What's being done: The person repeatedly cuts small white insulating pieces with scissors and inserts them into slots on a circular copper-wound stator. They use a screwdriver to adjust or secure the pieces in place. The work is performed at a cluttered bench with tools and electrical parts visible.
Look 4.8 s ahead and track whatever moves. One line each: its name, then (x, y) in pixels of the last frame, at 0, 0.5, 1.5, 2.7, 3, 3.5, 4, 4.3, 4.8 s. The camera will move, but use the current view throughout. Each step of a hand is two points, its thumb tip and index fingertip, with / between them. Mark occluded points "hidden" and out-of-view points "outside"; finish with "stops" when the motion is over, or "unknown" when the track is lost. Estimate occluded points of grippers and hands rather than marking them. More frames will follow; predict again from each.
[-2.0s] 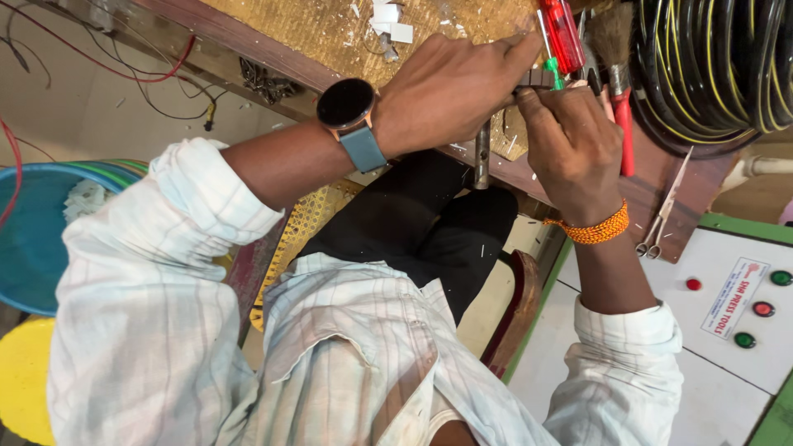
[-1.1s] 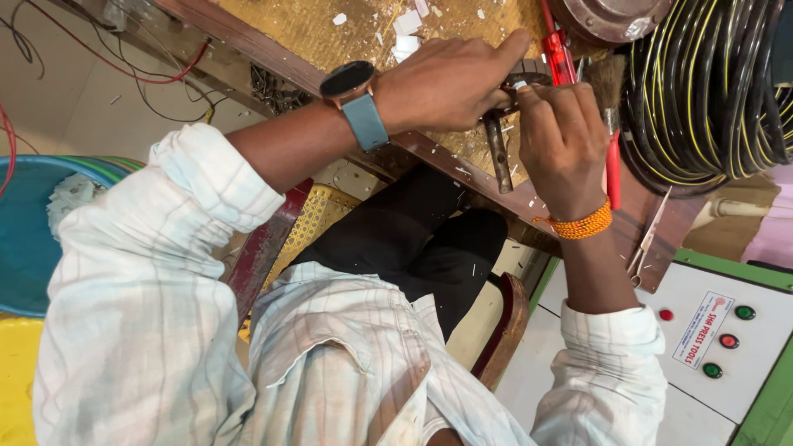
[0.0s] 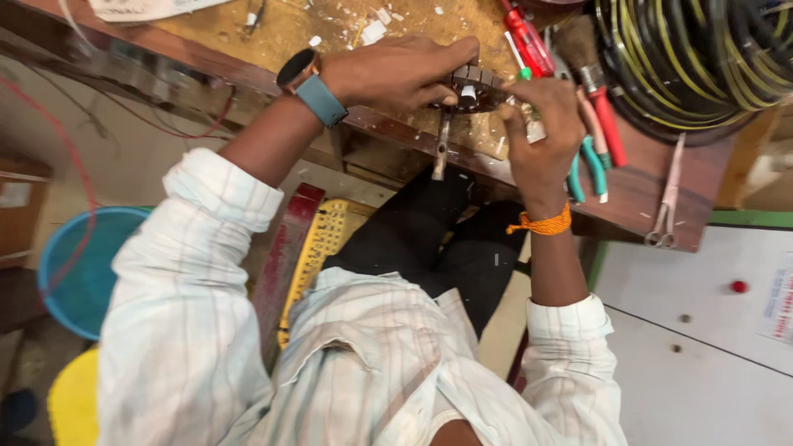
copper-wound stator with metal shaft: (461, 94) (453, 98) (454, 76) (459, 85) (459, 85) (456, 86) (455, 83) (457, 85) (457, 93)
small white insulating piece: (468, 93) (455, 102) (459, 82) (463, 89) (462, 91) (461, 91) (460, 89) (461, 91) (463, 101)
left hand: (444, 101)/(458, 61) (445, 108)/(459, 66) (450, 87)/(465, 36) (465, 93)/(444, 60) (464, 93)/(444, 62) (464, 94)/(445, 62) (461, 95)/(443, 62) (464, 95)/(445, 63) (469, 101)/(443, 75)
right hand: (496, 101)/(506, 84) (460, 108)/(459, 65) (468, 103)/(468, 46) (460, 93)/(471, 64) (460, 95)/(473, 62) (462, 97)/(474, 60) (466, 96)/(475, 56) (468, 96)/(477, 55) (468, 102)/(474, 74)

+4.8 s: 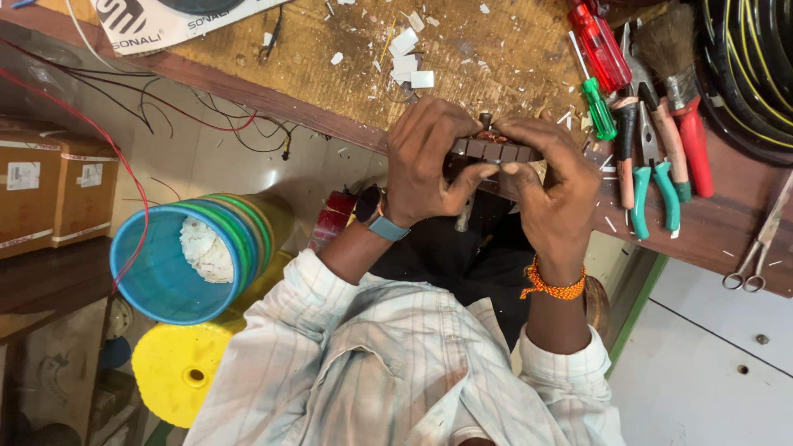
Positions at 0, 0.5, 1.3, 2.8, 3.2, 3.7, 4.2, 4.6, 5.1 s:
copper-wound stator with metal shaft: (486, 154) (492, 160) (493, 122) (488, 152) (491, 150) (509, 134) (514, 140) (521, 140) (508, 106)
small white insulating piece: (493, 164) (502, 169) (502, 126) (494, 161) (500, 159) (519, 140) (525, 142) (535, 142) hidden
left hand: (499, 170)/(468, 130) (493, 168)/(488, 131) (478, 130)/(477, 101) (495, 166)/(488, 128) (496, 161)/(489, 133) (498, 156)/(512, 115) (501, 157)/(516, 126) (505, 155)/(525, 134) (506, 121)/(505, 96)
right hand: (501, 160)/(508, 128) (512, 170)/(528, 137) (510, 122)/(515, 124) (496, 157)/(518, 121) (501, 164)/(525, 120) (527, 145)/(539, 147) (532, 145)/(543, 153) (541, 145)/(550, 156) (533, 118)/(535, 115)

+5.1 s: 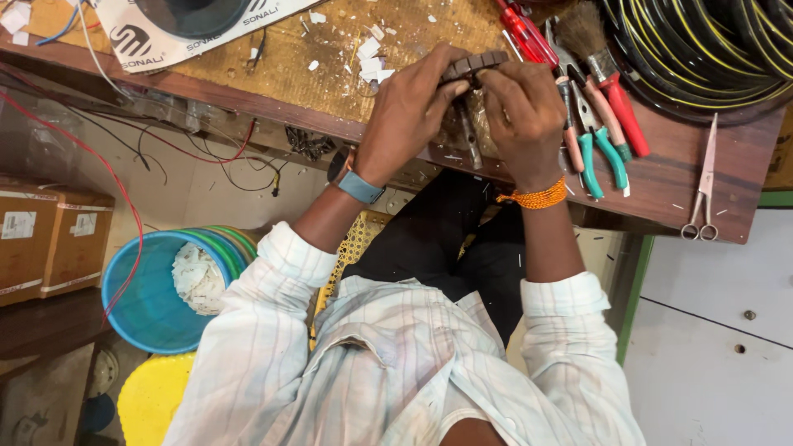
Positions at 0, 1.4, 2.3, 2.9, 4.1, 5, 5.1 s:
copper-wound stator with metal shaft: (466, 72) (457, 111) stops
small white insulating piece: hidden (506, 183) (462, 201) (475, 208) (492, 214) (494, 210) (505, 216)
steel scissors: (705, 183) (705, 183) (705, 183) (683, 218) (492, 248) (602, 240) (605, 240)
left hand: (466, 83)/(461, 60) (469, 157)/(469, 136) (456, 197)/(454, 197) (471, 205)/(476, 202) (492, 206)/(491, 207) (490, 207)/(487, 212) (498, 216)/(491, 219)
right hand: (487, 79)/(487, 71) (506, 170)/(515, 180) (694, 224)/(692, 217) (676, 247)/(678, 247) (464, 319)/(457, 286) (521, 265)/(536, 228) (517, 247)/(536, 224)

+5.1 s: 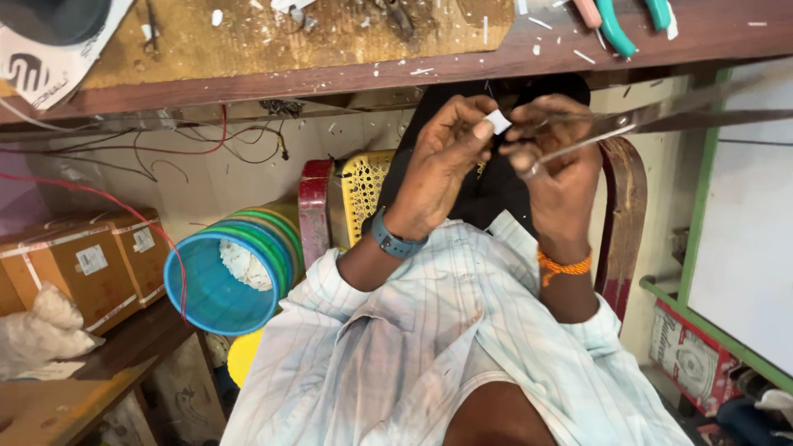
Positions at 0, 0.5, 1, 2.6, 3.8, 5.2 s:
small white insulating piece: (497, 121) (530, 149) (492, 123) (460, 145) (478, 159) (485, 148)
steel scissors: (629, 121) (667, 112) (502, 157) hidden (732, 16) (732, 16)
left hand: (485, 126)/(481, 130) (516, 149)/(523, 136) (489, 115)/(491, 113) (447, 143)/(448, 140) (473, 159)/(477, 156) (477, 148)/(477, 147)
right hand: (516, 161)/(543, 117) (537, 153)/(555, 134) (487, 254)/(469, 202) unknown

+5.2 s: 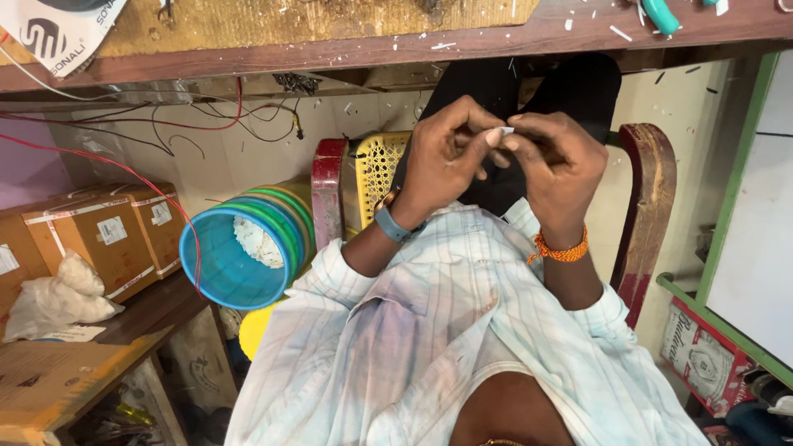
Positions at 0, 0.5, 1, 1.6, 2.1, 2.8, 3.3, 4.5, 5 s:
small white insulating piece: (506, 131) (509, 141) (510, 138) (498, 130) (488, 124) (460, 140) (440, 151) (487, 170) (479, 176)
left hand: (498, 131)/(497, 130) (502, 139)/(506, 135) (499, 135)/(496, 135) (499, 133)/(496, 123) (461, 148)/(464, 127) (453, 162)/(455, 163) (427, 159)/(420, 160) unknown
right hand: (508, 133)/(518, 123) (511, 135)/(525, 139) (516, 132)/(522, 126) (508, 134)/(519, 124) (503, 119)/(505, 114) (454, 156)/(472, 155) (445, 148)/(447, 140) (484, 171)/(498, 160) (479, 173)/(492, 173)

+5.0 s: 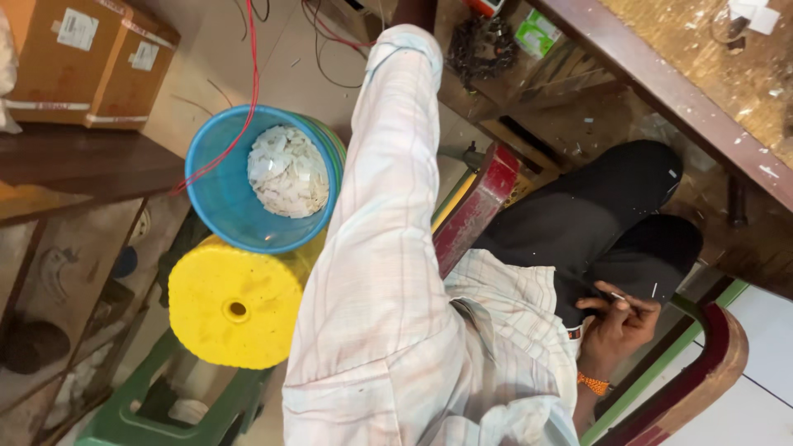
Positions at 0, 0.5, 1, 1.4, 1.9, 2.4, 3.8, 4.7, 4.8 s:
small white insulating piece: (617, 296) (661, 330) (712, 362) (768, 385) (746, 366) (739, 361) (735, 349) outside outside
right hand: (625, 297)/(628, 301) (670, 332)/(667, 325) (695, 340)/(703, 339) (746, 363)/(753, 357) (750, 361)/(759, 333) (751, 363)/(750, 362) (743, 358)/(739, 346) outside outside

